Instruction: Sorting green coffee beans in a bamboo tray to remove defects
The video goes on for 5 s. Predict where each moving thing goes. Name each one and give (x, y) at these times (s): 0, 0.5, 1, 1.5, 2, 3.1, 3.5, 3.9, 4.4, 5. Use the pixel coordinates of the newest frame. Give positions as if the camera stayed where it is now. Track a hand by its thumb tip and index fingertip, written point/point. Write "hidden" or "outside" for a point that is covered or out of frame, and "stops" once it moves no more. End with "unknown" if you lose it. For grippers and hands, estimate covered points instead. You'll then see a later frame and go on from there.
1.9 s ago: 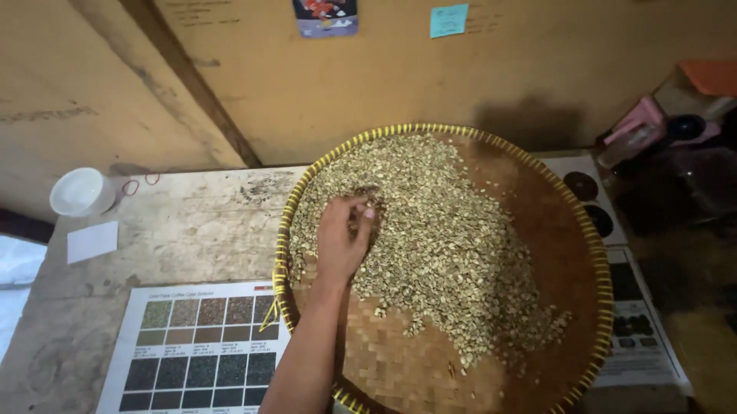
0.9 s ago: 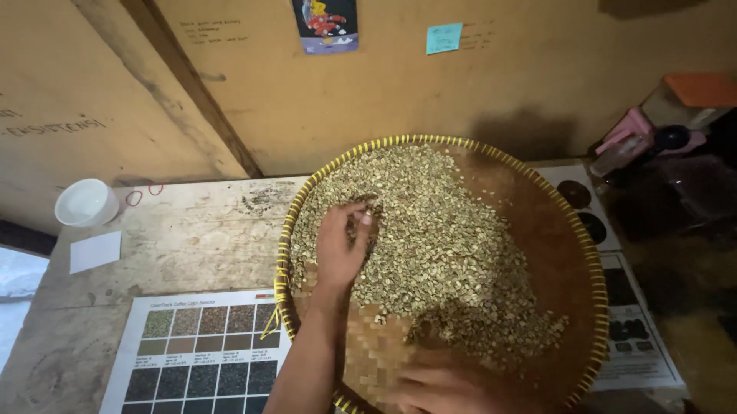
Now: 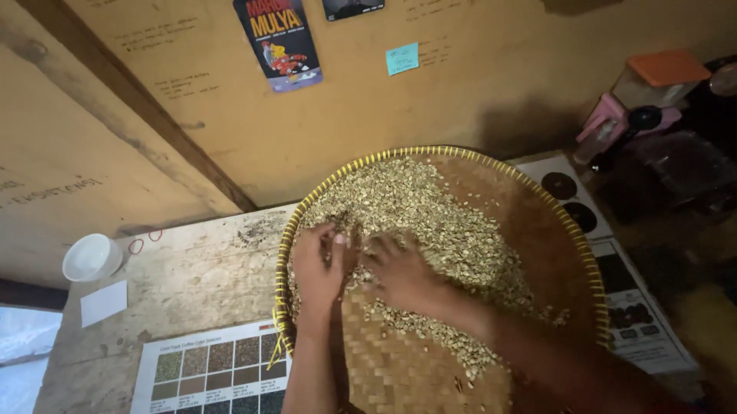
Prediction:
pile of green coffee beans: (417, 251) (406, 251) (401, 256) (400, 257) (402, 254) (396, 260) (398, 264) (392, 261) stops
left hand: (342, 235)/(335, 224) (479, 311)/(483, 268) (386, 262)/(393, 238) (377, 246)/(378, 235) (483, 306)/(483, 278) (380, 253)/(383, 235) (363, 251)/(364, 248) (358, 241)/(354, 237) (337, 237)/(341, 230) (365, 233)/(364, 232)
right hand: (358, 281)/(361, 260) (458, 225)/(454, 217) (433, 267)/(426, 247) (424, 260)/(425, 239) (480, 237)/(468, 228) (490, 340)/(496, 309) (478, 253)/(481, 219) (421, 287)/(414, 273) (362, 278)/(358, 252) (404, 307)/(401, 280)

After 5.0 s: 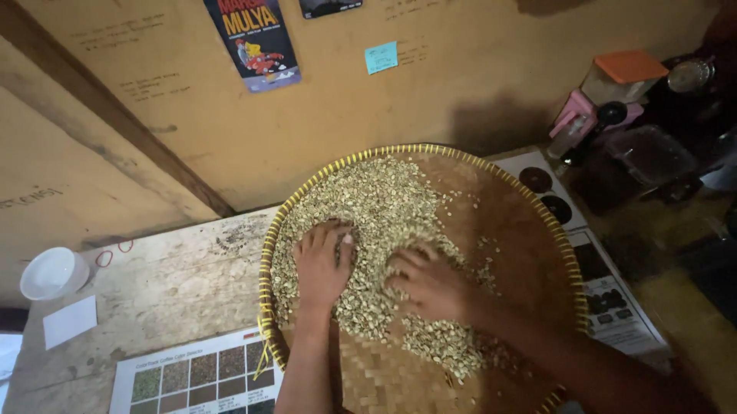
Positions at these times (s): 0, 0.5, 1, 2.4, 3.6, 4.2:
pile of green coffee beans: (375, 260) (377, 256) (382, 256) (390, 264) (382, 273) (382, 275)
left hand: (348, 235)/(347, 233) (358, 248)/(353, 241) (376, 260)/(374, 253) (358, 242)/(350, 229) (338, 230)/(327, 215) (339, 233)/(328, 217)
right hand: (391, 306)/(387, 280) (422, 295)/(409, 287) (445, 298)/(437, 289) (434, 255)/(426, 253) (397, 235)/(392, 238) (359, 212)/(358, 214)

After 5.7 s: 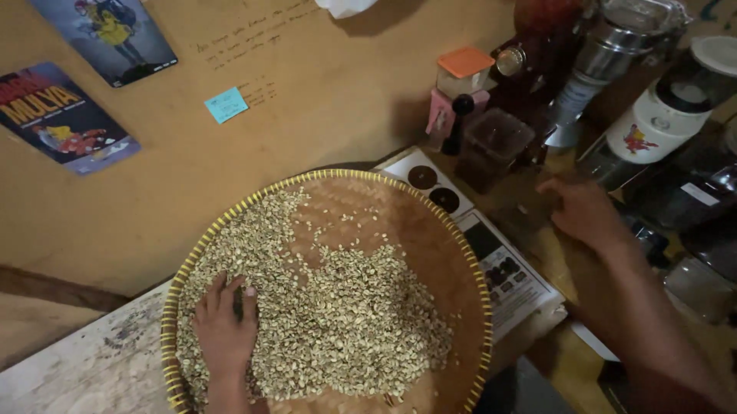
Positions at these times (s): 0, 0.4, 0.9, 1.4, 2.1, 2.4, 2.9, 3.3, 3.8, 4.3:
pile of green coffee beans: (309, 310) (306, 306) (305, 302) (304, 290) (324, 275) (324, 279) (307, 291) (309, 290) (314, 292) (324, 281)
left hand: (251, 294)/(243, 278) (284, 301)/(275, 279) (248, 289)/(245, 278) (238, 293)/(238, 277) (183, 309)/(180, 298) (205, 300)/(194, 288) (270, 290)/(245, 272) (323, 287)/(315, 267) (297, 280)/(286, 273) (235, 292)/(239, 279)
right hand: (562, 211)/(539, 188) (376, 404)/(350, 385) (332, 324)/(320, 327) (343, 338)/(310, 328) (241, 382)/(228, 360) (253, 320)/(252, 281) (340, 290)/(332, 280) (360, 264)/(355, 260) (360, 264)/(354, 262) outside/(265, 409)

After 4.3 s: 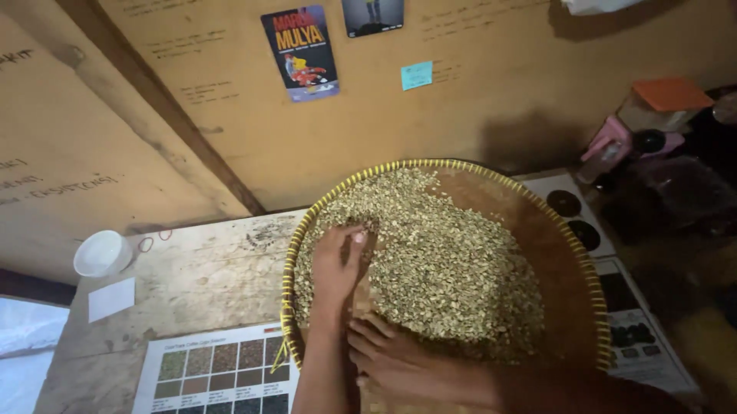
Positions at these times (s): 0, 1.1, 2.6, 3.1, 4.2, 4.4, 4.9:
left hand: (361, 237)/(363, 228) (316, 236)/(328, 225) (312, 240)/(334, 224) (317, 239)/(337, 223) (439, 275)/(438, 257) (474, 297)/(473, 271) (423, 266)/(432, 247)
right hand: (358, 379)/(346, 345) (332, 257)/(312, 261) (357, 265)/(355, 253) (357, 274)/(357, 264) (466, 257)/(460, 253) (473, 249)/(470, 245) (472, 265)/(469, 260)

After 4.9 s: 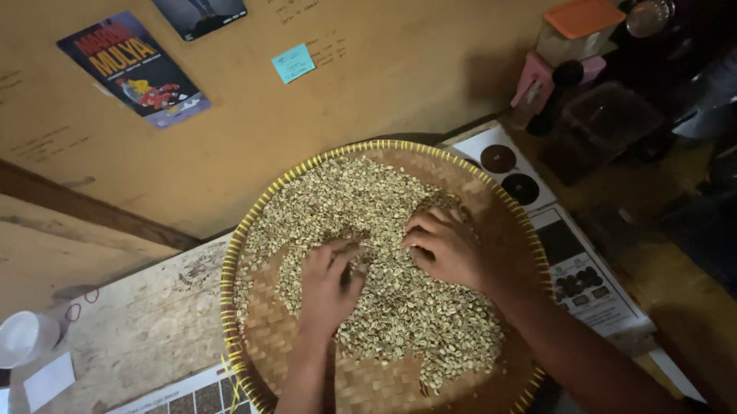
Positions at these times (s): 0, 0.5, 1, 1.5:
left hand: (364, 267)/(366, 247) (338, 263)/(338, 249) (326, 255)/(325, 246) (327, 255)/(326, 244)
right hand: (413, 253)/(409, 249) (395, 278)/(391, 271) (395, 306)/(380, 296) (364, 341)/(369, 326)

